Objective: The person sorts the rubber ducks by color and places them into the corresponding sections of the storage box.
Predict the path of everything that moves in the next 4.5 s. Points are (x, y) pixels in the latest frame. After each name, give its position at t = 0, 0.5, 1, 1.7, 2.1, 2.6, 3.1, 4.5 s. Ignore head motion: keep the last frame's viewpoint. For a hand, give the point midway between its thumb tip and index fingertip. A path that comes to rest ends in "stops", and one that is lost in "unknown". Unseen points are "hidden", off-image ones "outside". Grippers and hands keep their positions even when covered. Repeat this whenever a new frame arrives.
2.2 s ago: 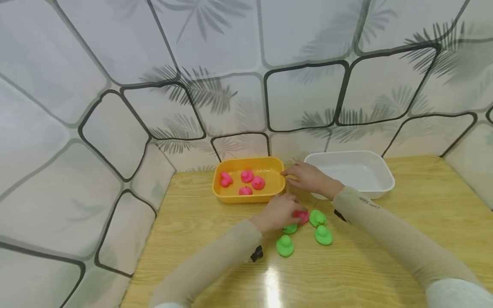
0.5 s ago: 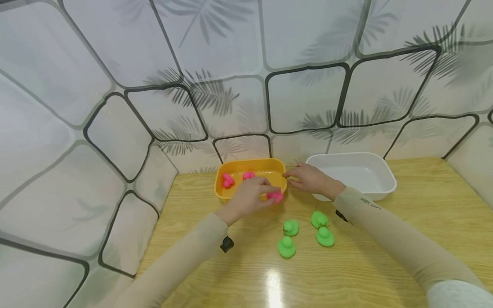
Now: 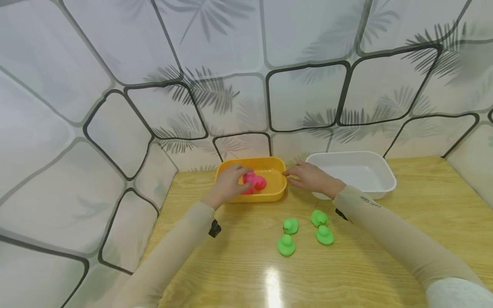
pink rubber duck: (250, 181) (235, 176) (232, 178) (226, 191) stops
left hand: (253, 178) (237, 174) (234, 175) (234, 178) (244, 181) (266, 184) (286, 182) (304, 181)
right hand: (286, 178) (286, 177) (286, 178) (286, 178) (286, 177) (295, 177) (311, 182) (324, 211)

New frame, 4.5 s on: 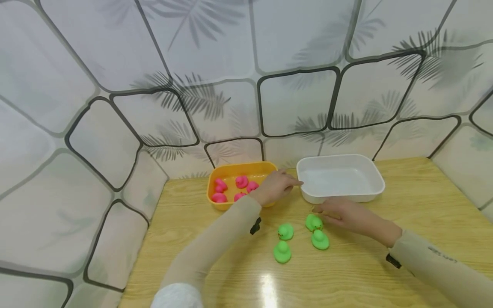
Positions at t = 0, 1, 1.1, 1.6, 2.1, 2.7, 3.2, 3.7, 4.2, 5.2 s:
green rubber duck: (313, 222) (319, 222) (320, 221) (325, 217) (328, 204) (324, 186) (323, 174) (321, 166) (318, 162) (319, 187)
right hand: (318, 215) (318, 223) (319, 223) (325, 217) (328, 204) (323, 186) (322, 173) (319, 166) (316, 161) (314, 162)

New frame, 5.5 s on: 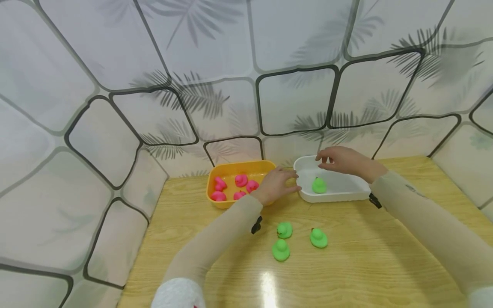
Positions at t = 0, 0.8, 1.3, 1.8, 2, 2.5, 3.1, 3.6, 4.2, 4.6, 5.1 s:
green rubber duck: (319, 239) (319, 239) (319, 239) (319, 239) (319, 239) (319, 239) (320, 239) (325, 237) (329, 220) (334, 203) (342, 186)
right hand: (318, 165) (326, 185) (328, 203) (323, 220) (321, 225) (317, 233) (319, 235) (324, 233) (330, 217) (335, 201) (343, 186)

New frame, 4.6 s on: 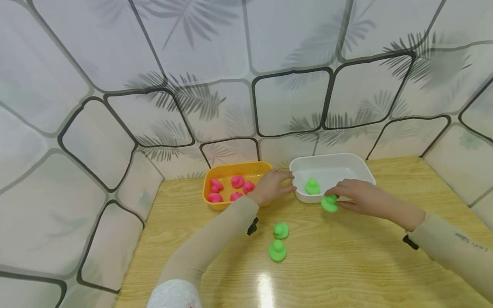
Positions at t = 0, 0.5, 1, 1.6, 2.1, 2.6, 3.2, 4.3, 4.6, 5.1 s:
green rubber duck: (330, 203) (337, 186) (337, 175) (342, 163) (339, 162) (333, 164) (351, 172) stops
right hand: (331, 201) (339, 186) (339, 174) (342, 162) (338, 160) (332, 163) (331, 168) (308, 209) (302, 217) (286, 228)

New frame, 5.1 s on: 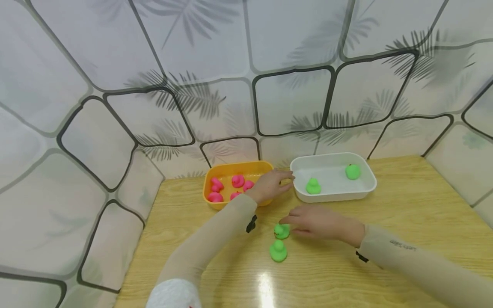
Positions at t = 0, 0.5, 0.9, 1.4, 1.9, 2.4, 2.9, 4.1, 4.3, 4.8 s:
green rubber duck: (282, 231) (282, 232) (287, 232) (296, 234) (308, 231) (322, 221) (332, 206) (338, 177) stops
right hand: (286, 228) (280, 233) (285, 234) (293, 233) (307, 227) (320, 219) (331, 204) (335, 176) (337, 173) (337, 172)

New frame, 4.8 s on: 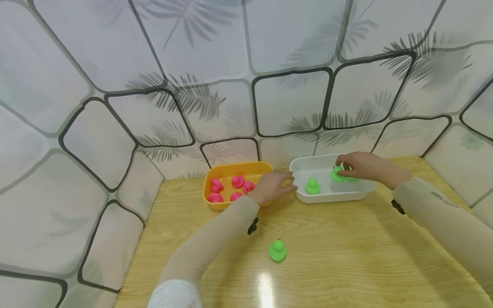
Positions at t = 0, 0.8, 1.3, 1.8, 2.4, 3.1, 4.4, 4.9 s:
green rubber duck: (277, 251) (277, 251) (277, 251) (277, 251) (277, 251) (277, 251) (299, 252) (319, 235)
right hand: (336, 173) (338, 176) (328, 191) (314, 213) (303, 237) (284, 245) (298, 248) (317, 233)

